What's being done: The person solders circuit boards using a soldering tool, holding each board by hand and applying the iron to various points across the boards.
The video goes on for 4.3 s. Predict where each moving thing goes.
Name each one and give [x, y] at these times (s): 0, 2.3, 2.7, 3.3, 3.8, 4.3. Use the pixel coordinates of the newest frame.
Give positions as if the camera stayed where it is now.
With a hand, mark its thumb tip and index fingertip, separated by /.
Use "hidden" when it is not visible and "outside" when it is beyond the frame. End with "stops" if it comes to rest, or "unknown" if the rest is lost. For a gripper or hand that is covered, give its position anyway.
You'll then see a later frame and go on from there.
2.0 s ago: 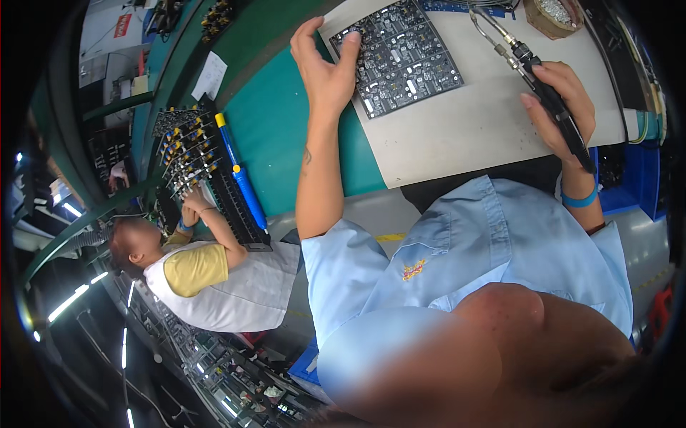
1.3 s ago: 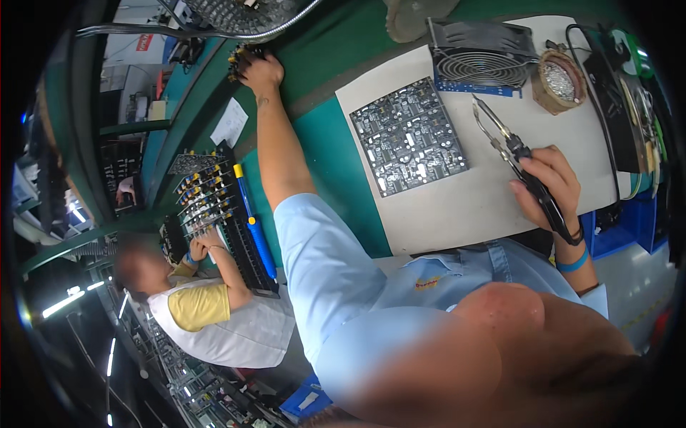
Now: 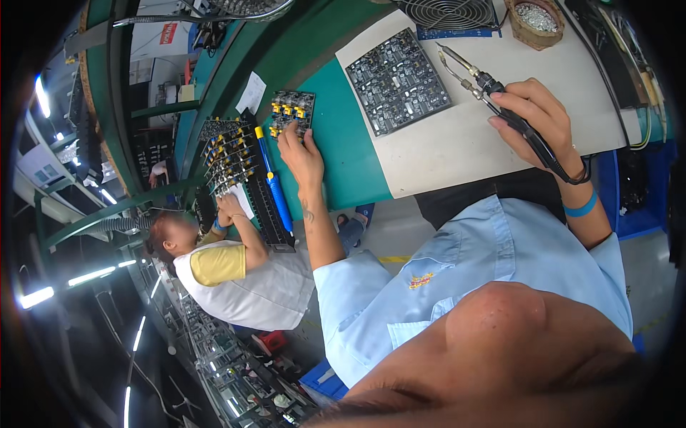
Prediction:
black soldering iron with solder feeder: [509, 111] [495, 133] [571, 116] [498, 122] [493, 123] [516, 119]
left hand: [311, 133]/[297, 122] [369, 72]/[354, 62] stops
right hand: [499, 118]/[494, 98] [495, 147]/[479, 121] [554, 115]/[562, 83] [498, 137]/[484, 107] [490, 135]/[475, 109] [514, 131]/[505, 102]

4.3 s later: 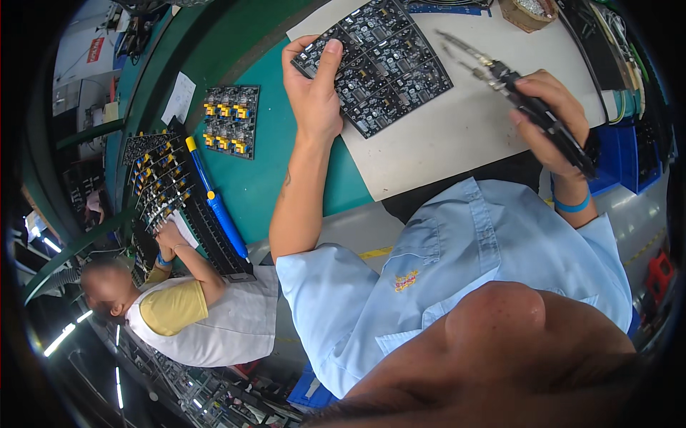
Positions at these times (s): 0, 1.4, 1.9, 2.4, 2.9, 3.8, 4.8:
black soldering iron with solder feeder: [523, 102] [506, 84] [504, 81] [502, 82] [513, 86] [508, 87] [485, 121]
left hand: [335, 47]/[316, 39] [329, 49]/[316, 44] [338, 54]/[316, 45] [346, 59]/[316, 44] [347, 58]/[316, 44] [339, 55]/[315, 44] [344, 49]/[321, 39]
right hand: [516, 114]/[515, 84] [495, 101]/[495, 67] [494, 103]/[496, 69] [494, 99]/[502, 66] [501, 99]/[509, 69] [497, 103]/[501, 72] [484, 134]/[470, 110]

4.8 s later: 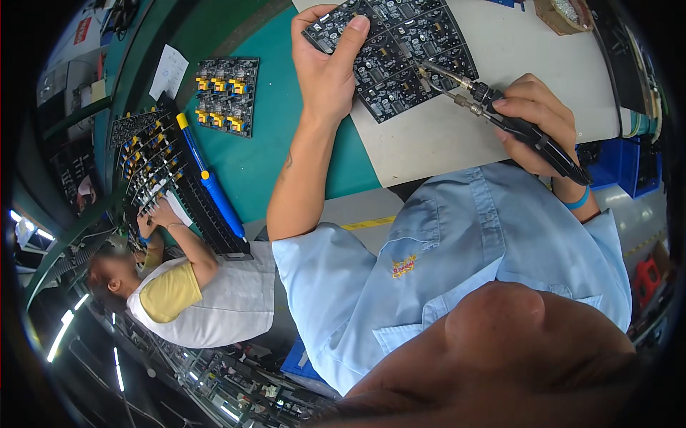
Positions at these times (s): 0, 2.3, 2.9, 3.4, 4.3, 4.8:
black soldering iron with solder feeder: [506, 118] [527, 90] [515, 89] [513, 88] [601, 83] [515, 76]
left hand: [358, 22]/[332, 10] [378, 42]/[333, 15] [377, 43]/[333, 17] [378, 42]/[334, 17] [376, 40]/[334, 17] [382, 43]/[338, 17]
right hand: [502, 129]/[493, 105] [511, 102]/[526, 69] [504, 101]/[501, 70] [504, 97]/[497, 65] [573, 90]/[593, 69] [505, 90]/[501, 55]

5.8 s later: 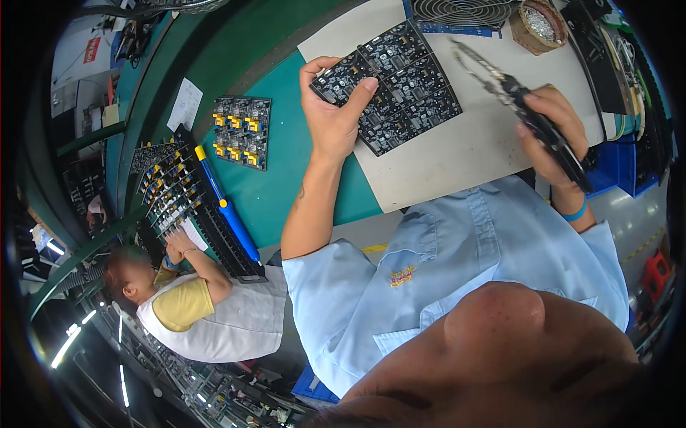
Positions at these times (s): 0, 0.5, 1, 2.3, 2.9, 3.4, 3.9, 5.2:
black soldering iron with solder feeder: [527, 110] [560, 108] [512, 103] [477, 139] [475, 145] [479, 139] [581, 97] hidden
black circuit board panel: [389, 88] [391, 84] [390, 84] [373, 70] [374, 73] [375, 73] [372, 72] [382, 75]
left hand: [374, 84]/[336, 62] [370, 82]/[333, 61] [366, 80]/[330, 60] [326, 53]/[324, 38] [327, 52]/[325, 37] [330, 53]/[327, 38] [329, 54]/[327, 39] [334, 56]/[336, 38]
right hand: [519, 129]/[521, 99] [542, 113]/[560, 88] [498, 116]/[502, 88] [474, 154]/[461, 131] [472, 157]/[457, 134] [475, 153]/[464, 130] [557, 102]/[576, 81] unknown

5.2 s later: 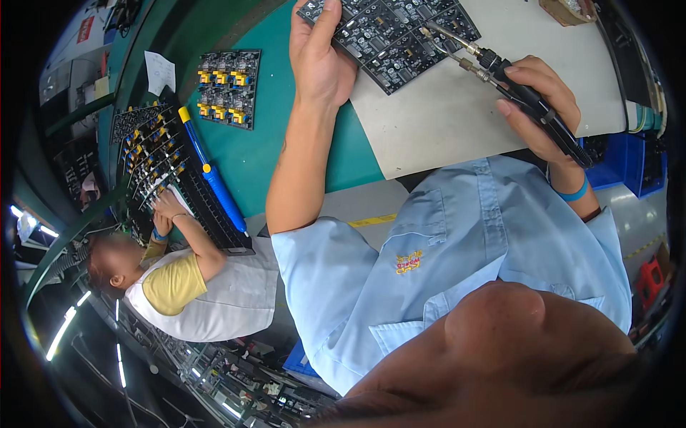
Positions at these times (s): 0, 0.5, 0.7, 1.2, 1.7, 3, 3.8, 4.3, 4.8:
black soldering iron with solder feeder: hidden [513, 89] [514, 88] [512, 87] [485, 96] [492, 92] [561, 91] [596, 87] [519, 80]
left hand: [335, 1]/outside [335, 4]/outside [341, 8]/outside [354, 21]/outside [364, 19]/outside unknown

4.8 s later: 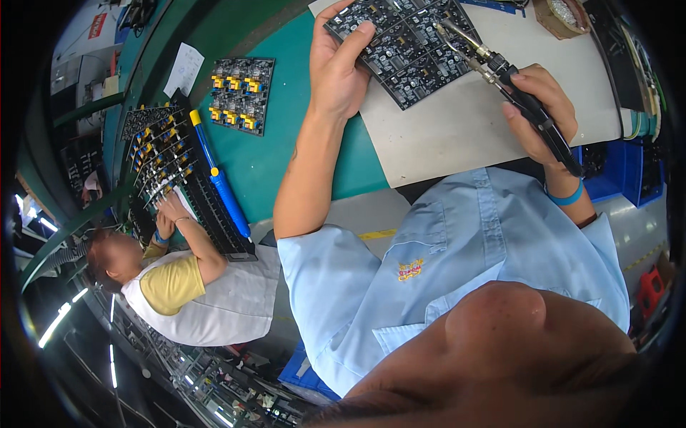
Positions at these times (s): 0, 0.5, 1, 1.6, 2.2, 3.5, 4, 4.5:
black soldering iron with solder feeder: [516, 92] [511, 98] [506, 105] [507, 111] [513, 95] [509, 106] [512, 110] [512, 111]
left hand: [372, 25]/[353, 0] [360, 33]/[339, 8] [358, 31]/[342, 7] [359, 34]/[341, 7] [384, 28]/outside [389, 41]/[368, 8] [380, 40]/[357, 6] [379, 40]/[356, 5]
right hand: [504, 107]/[508, 78] [498, 108]/[499, 82] [495, 110]/[498, 89] [494, 113]/[497, 92] [507, 115]/[510, 88] [507, 117]/[508, 91] [501, 121]/[504, 95] [500, 119]/[503, 96]

